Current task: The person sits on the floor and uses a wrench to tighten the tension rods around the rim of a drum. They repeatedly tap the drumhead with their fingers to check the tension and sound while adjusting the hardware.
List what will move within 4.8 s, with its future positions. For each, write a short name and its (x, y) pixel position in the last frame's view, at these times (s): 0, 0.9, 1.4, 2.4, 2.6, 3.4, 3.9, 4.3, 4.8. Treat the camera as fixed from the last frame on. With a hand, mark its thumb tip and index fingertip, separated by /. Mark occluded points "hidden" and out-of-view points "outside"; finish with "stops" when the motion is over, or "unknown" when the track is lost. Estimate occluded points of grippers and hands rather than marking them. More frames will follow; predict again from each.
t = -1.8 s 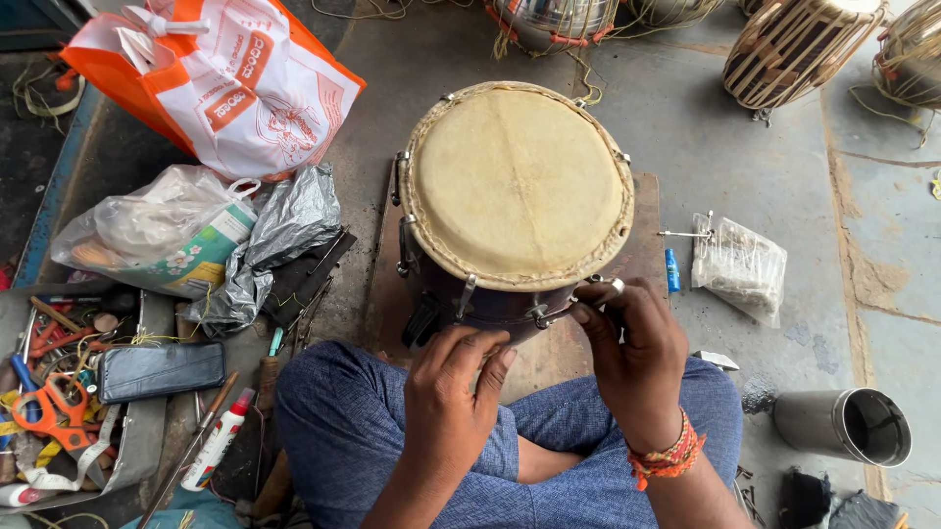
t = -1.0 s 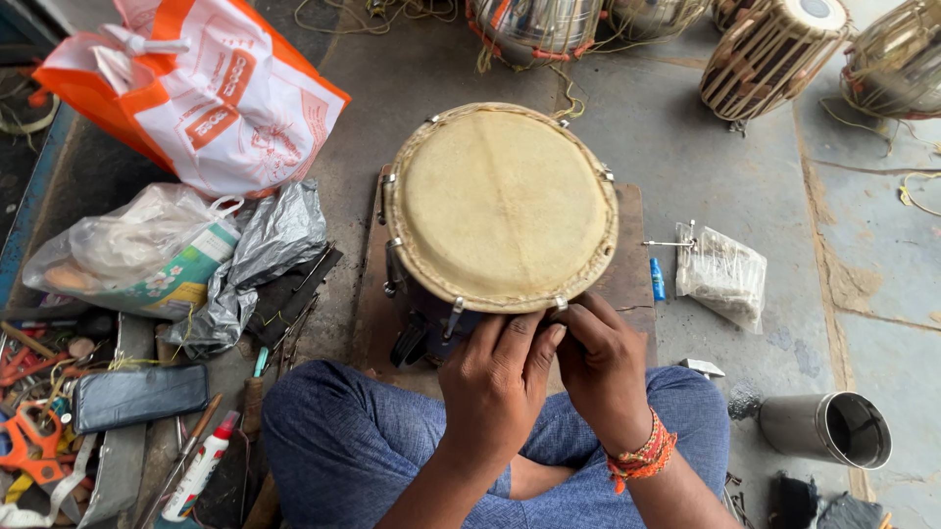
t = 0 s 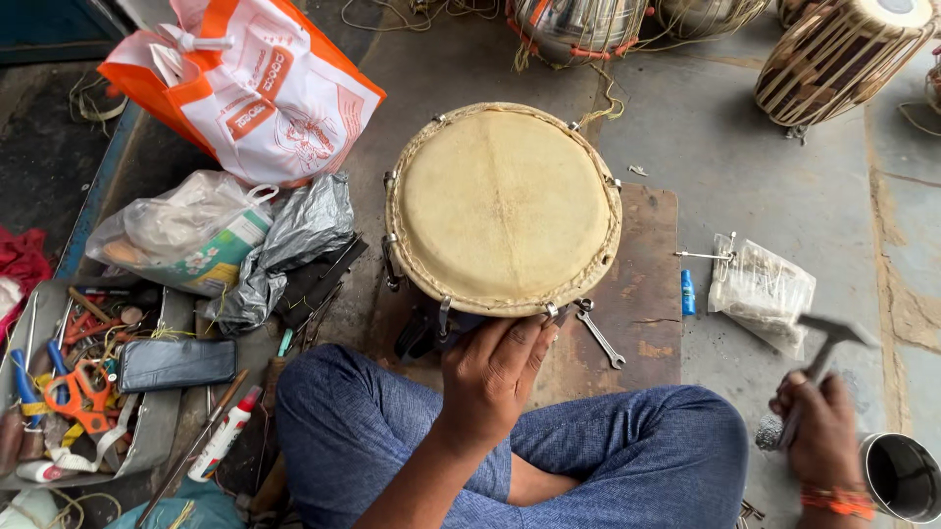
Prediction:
small steel hammer: (818, 367) (611, 335) (615, 320) (616, 327) (617, 329) (635, 314) (632, 288) (637, 309) (637, 309)
metal hooked tension rod: (550, 313) (560, 315) (563, 314) (569, 316) (570, 315) (555, 315) (545, 314) (528, 322) (531, 308)
left hand: (551, 330)/(543, 304) (559, 334)/(552, 303) (559, 333)/(554, 309) (565, 338)/(559, 311) (565, 338)/(559, 308) (557, 333)/(555, 311) (547, 335)/(541, 313) (538, 335)/(528, 322) (537, 322)/(532, 313)
right hand: (791, 371)/(791, 372) (670, 345)/(618, 355) (679, 334)/(616, 355) (681, 340)/(619, 354) (690, 349)/(633, 355) (666, 351)/(680, 350) (632, 269)/(626, 294) (638, 287)/(640, 280) (540, 368)/(549, 357)

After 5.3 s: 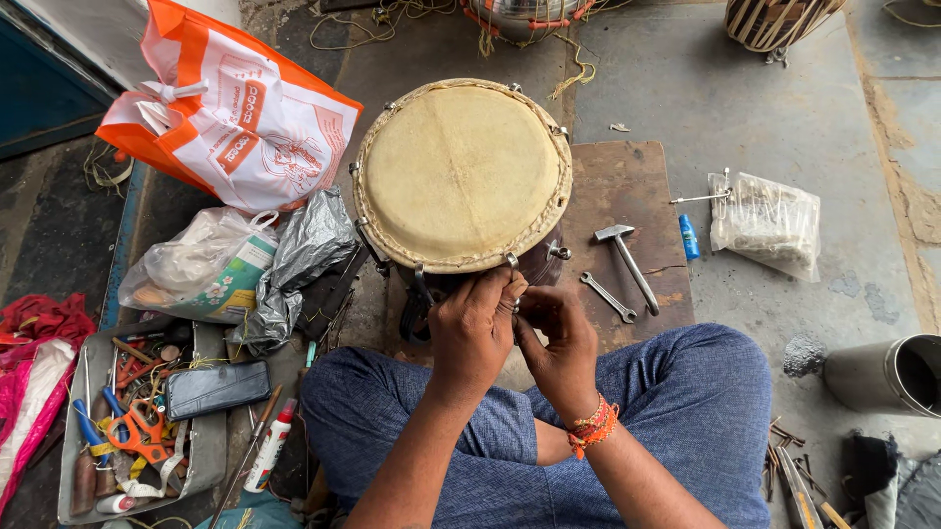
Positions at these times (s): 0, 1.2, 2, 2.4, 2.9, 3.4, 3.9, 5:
metal hooked tension rod: (513, 266) (513, 266) (511, 264) (512, 266) (492, 278) stops
left hand: (520, 279)/(513, 276) (522, 281)/(514, 271) (523, 284)/(515, 273) (519, 285)/(513, 275) (544, 375)/(538, 352) (635, 468)/(649, 399) (544, 409)/(495, 291) (533, 296)/(485, 220)
right hand: (511, 315)/(526, 288) (535, 312)/(542, 284) (599, 264)/(622, 253) (550, 309)/(555, 287) (513, 312)/(529, 304) (542, 307)/(551, 296) (599, 293)/(610, 273) (497, 362)/(480, 334)

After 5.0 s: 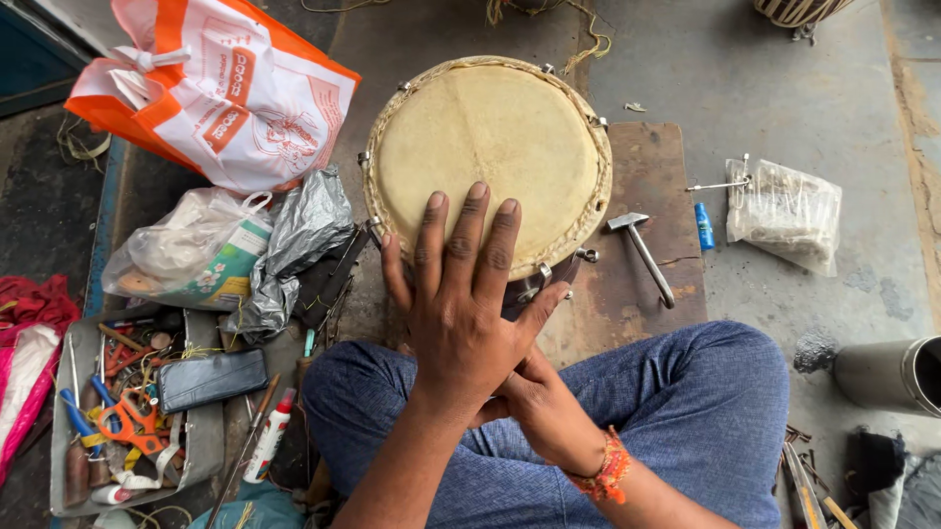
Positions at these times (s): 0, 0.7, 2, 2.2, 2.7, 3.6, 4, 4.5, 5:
steel wrench: hidden (500, 401) (571, 365) (477, 418) (554, 366) (510, 405) (590, 321) (566, 361) (539, 407)
left hand: (558, 295)/(509, 214) (544, 301)/(506, 230) (547, 299)/(503, 230) (546, 302)/(501, 233) (550, 299)/(506, 228) (550, 300)/(505, 232) (549, 301)/(507, 232) (538, 299)/(497, 235) (544, 299)/(504, 231)
right hand: (512, 359)/(492, 328) (506, 394)/(491, 395) (563, 387)/(552, 390) (493, 392)/(478, 383) (561, 382)/(552, 392) (512, 402)/(495, 404) (594, 346)/(585, 367) (482, 355)/(459, 335) (535, 415)/(523, 426)

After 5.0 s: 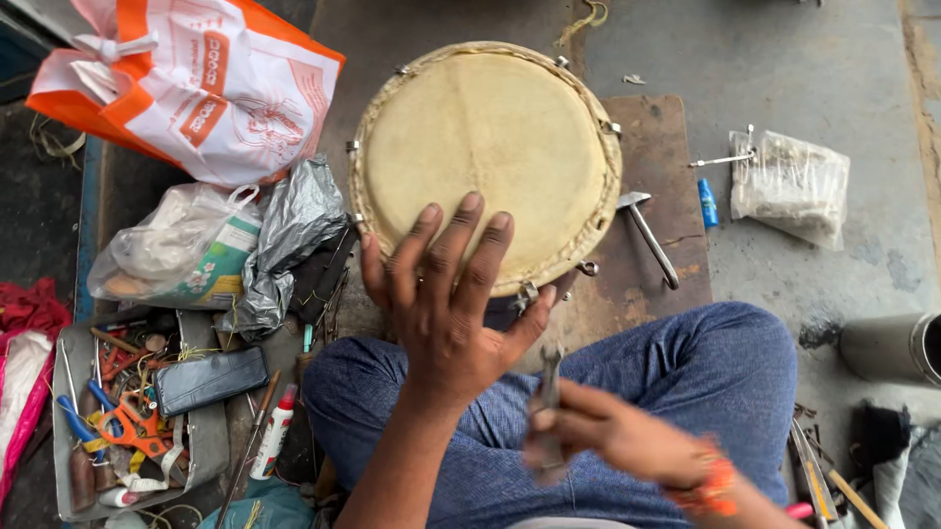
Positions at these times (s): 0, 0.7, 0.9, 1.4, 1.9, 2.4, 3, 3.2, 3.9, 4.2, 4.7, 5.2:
steel wrench: (548, 400) (555, 354) (498, 387) (557, 336) (526, 367) (493, 399) (546, 368) (459, 408) (490, 401) (501, 398) (478, 410) (539, 404)
left hand: (552, 290)/(507, 221) (543, 289)/(502, 223) (543, 287)/(500, 223) (543, 290)/(499, 224) (535, 290)/(492, 227) (538, 284)/(497, 223) (535, 286)/(496, 226) (534, 288)/(494, 225) (536, 288)/(494, 225) (534, 289)/(495, 228) (536, 298)/(498, 232) (530, 298)/(499, 237)
right hand: (544, 406)/(531, 416) (562, 370)/(551, 366) (502, 386)/(482, 383) (569, 353)/(568, 380) (489, 358)/(466, 350) (501, 401)/(482, 403) (552, 384)/(541, 370) (486, 373)/(461, 357) (484, 372)/(461, 367) (487, 365)/(470, 381) (508, 360)/(486, 362) (533, 409)/(527, 423)

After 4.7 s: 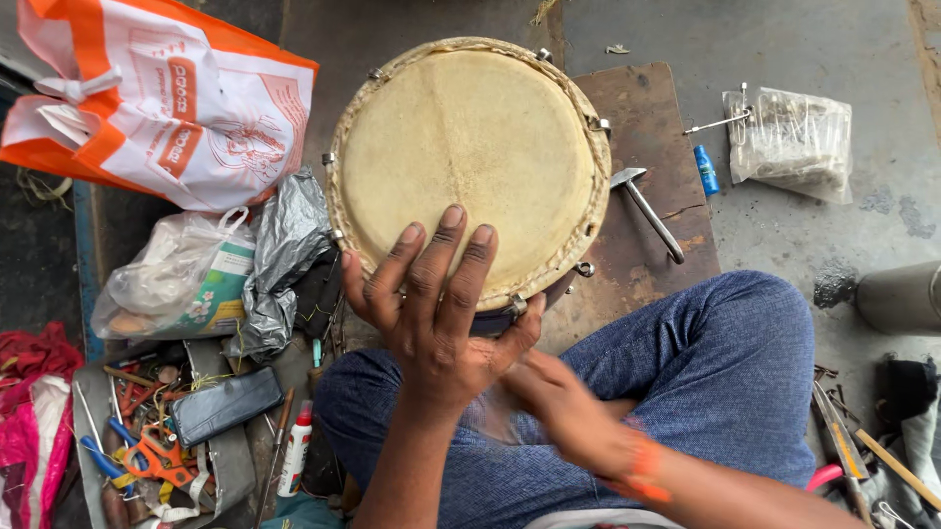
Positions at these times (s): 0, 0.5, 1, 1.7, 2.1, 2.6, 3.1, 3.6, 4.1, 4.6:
steel wrench: (496, 411) (556, 399) (584, 343) (614, 280) stops
metal hooked tension rod: (718, 123) (718, 123) (718, 123) (718, 123) (718, 123) (704, 118) (718, 187) (572, 380) (562, 389) (562, 390)
left hand: (539, 296)/(491, 234) (534, 297)/(493, 239) (544, 305)/(494, 241) (485, 292)/(459, 214) (486, 339)/(429, 221) (511, 334)/(461, 252) (515, 329)/(451, 246) (603, 371)/(594, 370) (583, 360)/(578, 360) (585, 366)/(582, 372)
right hand: (520, 357)/(499, 362) (551, 405)/(546, 420) (480, 367)/(457, 351) (602, 300)/(608, 311) (604, 253)/(610, 235) (687, 107)/(693, 100) (701, 191)/(701, 178) (608, 406)/(605, 389) (607, 427)/(599, 372) (623, 414)/(607, 379)

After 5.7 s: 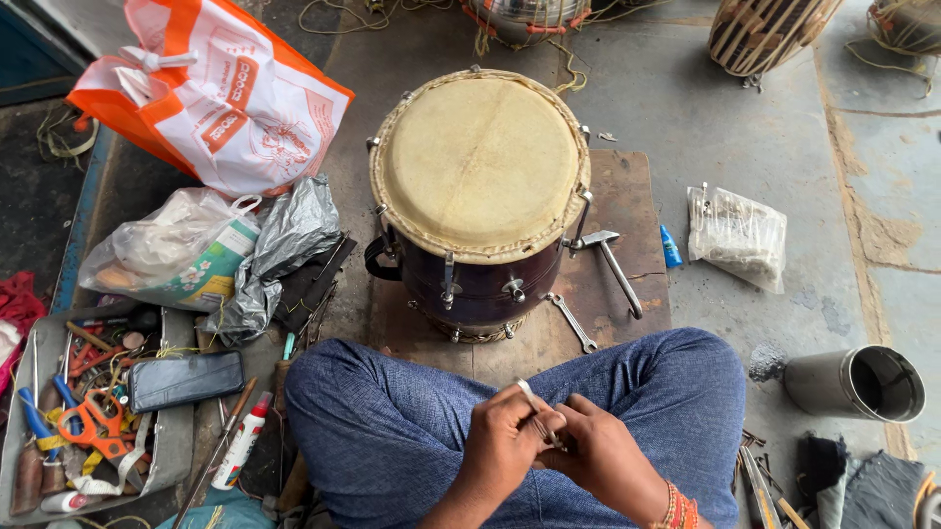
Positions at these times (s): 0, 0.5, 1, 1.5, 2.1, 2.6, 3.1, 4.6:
small steel hammer: (615, 269) (615, 269) (615, 269) (615, 269) (615, 269) (632, 250) (770, 351) (738, 359)
metal hooked tension rod: (540, 413) (538, 409) (528, 395) (530, 388) (534, 378) (605, 296) (714, 308) (571, 275)
left hand: (560, 410)/(545, 417) (560, 411)/(539, 412) (546, 402)/(531, 408) (549, 391)/(534, 387) (534, 386)/(524, 400) (578, 324)/(587, 313) (703, 316)/(694, 312) (540, 383)/(537, 380)
right hand: (540, 465)/(554, 431) (538, 453)/(541, 428) (535, 445)/(541, 426) (540, 428)/(537, 405) (568, 303)/(564, 303) (619, 261)/(618, 265) (759, 346)/(758, 340) (589, 294)/(597, 273)

